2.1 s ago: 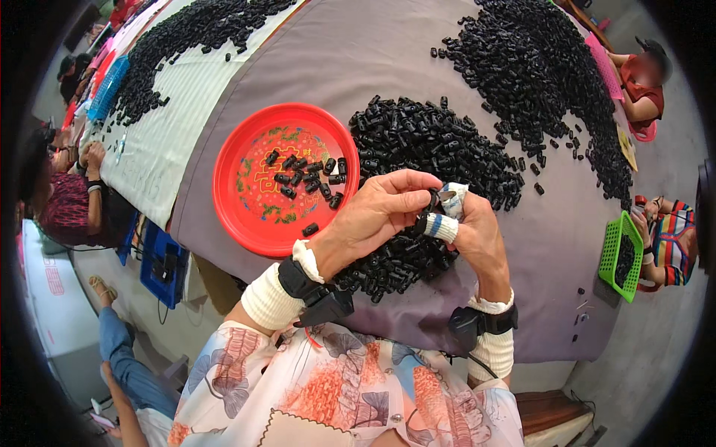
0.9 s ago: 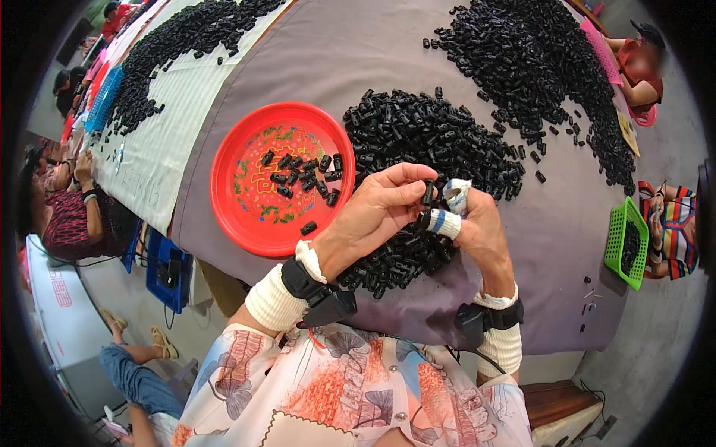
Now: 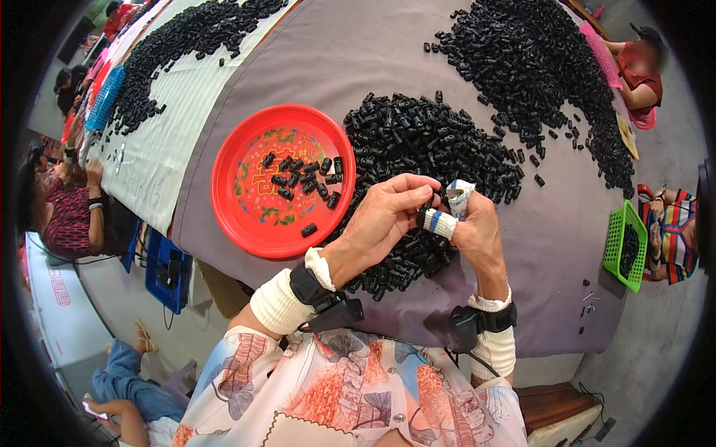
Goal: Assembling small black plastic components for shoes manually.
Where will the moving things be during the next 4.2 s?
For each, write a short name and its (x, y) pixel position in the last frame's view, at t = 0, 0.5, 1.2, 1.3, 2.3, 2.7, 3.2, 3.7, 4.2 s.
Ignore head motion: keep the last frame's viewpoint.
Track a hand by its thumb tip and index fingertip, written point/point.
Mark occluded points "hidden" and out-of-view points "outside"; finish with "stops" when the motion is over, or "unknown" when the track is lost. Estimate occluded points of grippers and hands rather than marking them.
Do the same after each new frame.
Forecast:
small metal trimming blade: (452, 193) (454, 193) (452, 195) (451, 196) (500, 191) (502, 199) (503, 208) (504, 202) (462, 168)
small black plastic piece: (433, 201) (430, 202) (421, 193) (421, 195) (307, 166) (295, 154) stops
small black plastic piece: hidden hidden hidden hidden hidden hidden hidden (389, 161) (394, 182)
left hand: (422, 187)/(434, 185) (420, 184)/(436, 184) (411, 181)/(430, 182) (410, 181)/(430, 181) (309, 167)/(315, 154) (408, 210)/(412, 200) (444, 249)/(447, 245) (382, 162)/(393, 157) (381, 175)/(395, 173)
right hand: (424, 215)/(437, 206) (425, 215)/(439, 208) (420, 218)/(435, 205) (420, 219)/(435, 206) (474, 203)/(485, 212) (478, 210)/(486, 219) (486, 215)/(494, 225) (493, 211)/(491, 212) (460, 185)/(455, 177)

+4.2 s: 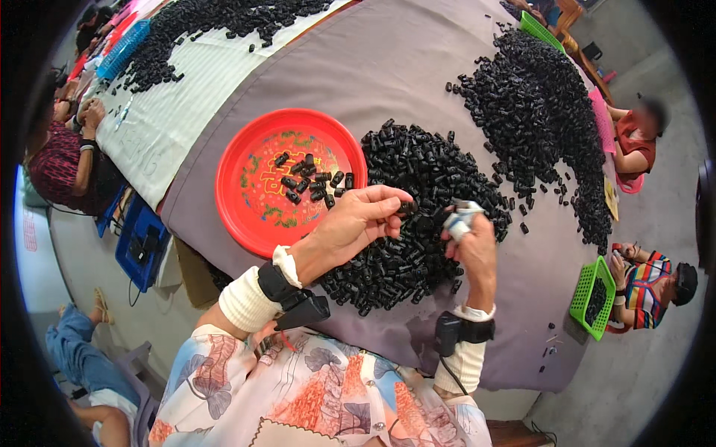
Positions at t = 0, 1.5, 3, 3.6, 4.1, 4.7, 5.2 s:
small metal trimming blade: (461, 206) (470, 224) (434, 221) (429, 224) (422, 220) (421, 215) (421, 215)
small black plastic piece: (405, 208) (412, 216) (410, 217) (409, 227) (408, 223) stops
left hand: (395, 199)/(407, 200) (399, 209)/(410, 210) (405, 205)/(417, 205) stops
right hand: (457, 221)/(453, 212) (452, 237)/(447, 228) (426, 229)/(424, 230) (408, 241)/(424, 229) (405, 236)/(419, 225) (404, 231)/(420, 219) (406, 230)/(421, 220)

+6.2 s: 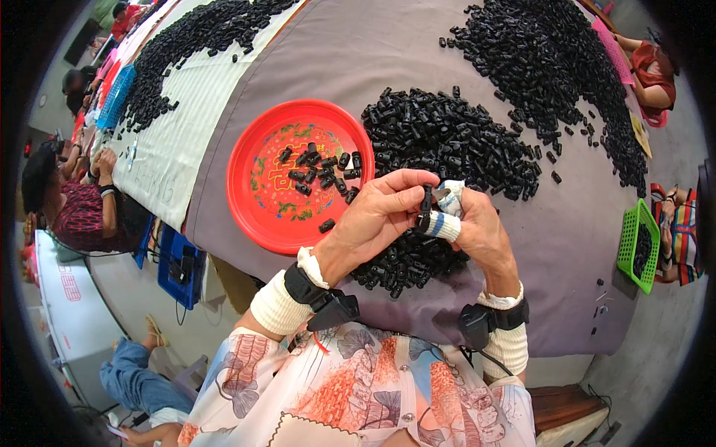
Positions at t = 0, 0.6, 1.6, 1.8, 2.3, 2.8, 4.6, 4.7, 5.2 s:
small metal trimming blade: (440, 194) (437, 206) (498, 193) (495, 194) (447, 182) (427, 184) (446, 188) (446, 187) (441, 191)
small black plastic piece: (426, 199) (426, 193) (328, 206) stops
small black plastic piece: hidden hidden hidden (441, 195) (411, 181) (414, 188) (430, 191) stops
left hand: (415, 186)/(431, 177) (418, 182)/(432, 174) (454, 205)/(444, 188) (443, 202)/(438, 187) (398, 174)/(417, 164) (399, 180)/(419, 167) (417, 175)/(431, 173) stops
right hand: (421, 217)/(433, 211) (420, 229)/(433, 218) (482, 207)/(486, 214) (479, 207)/(483, 213) (428, 203)/(437, 200) (404, 215)/(422, 202) (422, 213)/(433, 204) stops

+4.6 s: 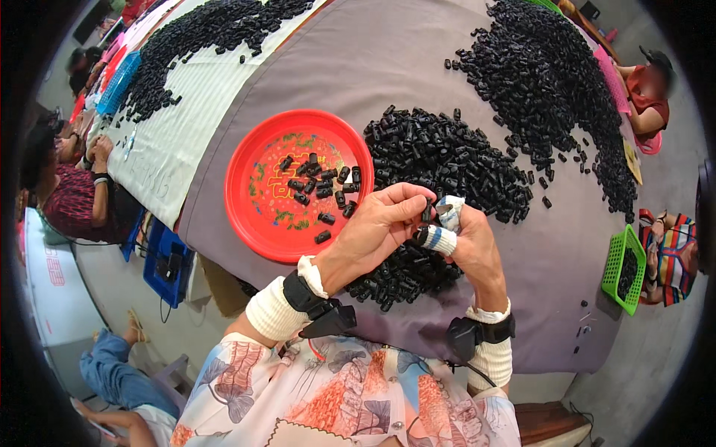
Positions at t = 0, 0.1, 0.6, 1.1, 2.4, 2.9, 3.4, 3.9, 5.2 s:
right hand: (418, 231)/(429, 223) (417, 232)/(429, 222) (415, 233)/(425, 226) (422, 235)/(427, 230) (417, 239)/(425, 228) (415, 241)/(423, 231) (415, 242)/(426, 230) (413, 235)/(424, 225) (402, 237)/(411, 225)

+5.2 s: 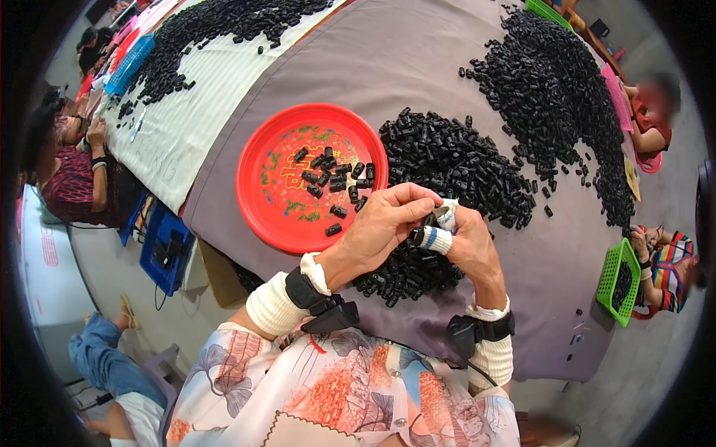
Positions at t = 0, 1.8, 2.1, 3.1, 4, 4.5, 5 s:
small metal trimming blade: (441, 211) (448, 217) (450, 218) (492, 212) (475, 209) (452, 198) (451, 203)
small black plastic piece: (431, 217) (437, 224) (439, 225) hidden (363, 183) stops
left hand: (426, 198)/(438, 201) (437, 206)/(444, 208) (437, 206)/(446, 209) (400, 202)/(403, 195) (433, 207)/(440, 203) (418, 194)/(431, 192) (426, 205)/(435, 196)
right hand: (414, 233)/(422, 223) (422, 240)/(430, 230) (421, 240)/(428, 230) (478, 220)/(482, 235) (452, 223)/(458, 224) (422, 219)/(434, 213) (422, 227)/(436, 218)

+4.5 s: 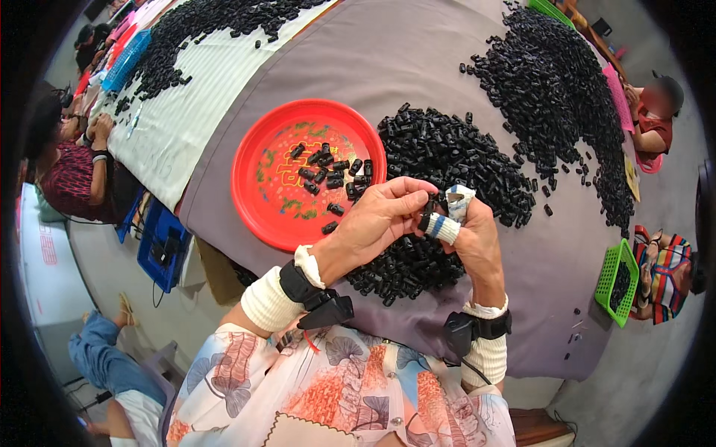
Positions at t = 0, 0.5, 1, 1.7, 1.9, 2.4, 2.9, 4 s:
small metal trimming blade: (453, 197) (452, 202) (453, 199) (452, 205) (450, 205) (446, 207) (446, 214) (447, 217)
small black plastic piece: (431, 207) (438, 206) (438, 205) (433, 206) (437, 208) (439, 211) stops
left hand: (419, 192)/(432, 191) (427, 204)/(436, 194) (427, 198)/(438, 191) (426, 193)/(442, 189) (430, 195)/(446, 191) (432, 197)/(447, 195) (436, 200)/(448, 197) (439, 205)/(449, 201)
right hand: (422, 218)/(434, 212) (422, 226)/(436, 217) (424, 219)/(437, 215) (429, 226)/(439, 222) (427, 230)/(438, 222) (427, 231)/(438, 227) (428, 232)/(437, 228) (425, 237)/(437, 229)

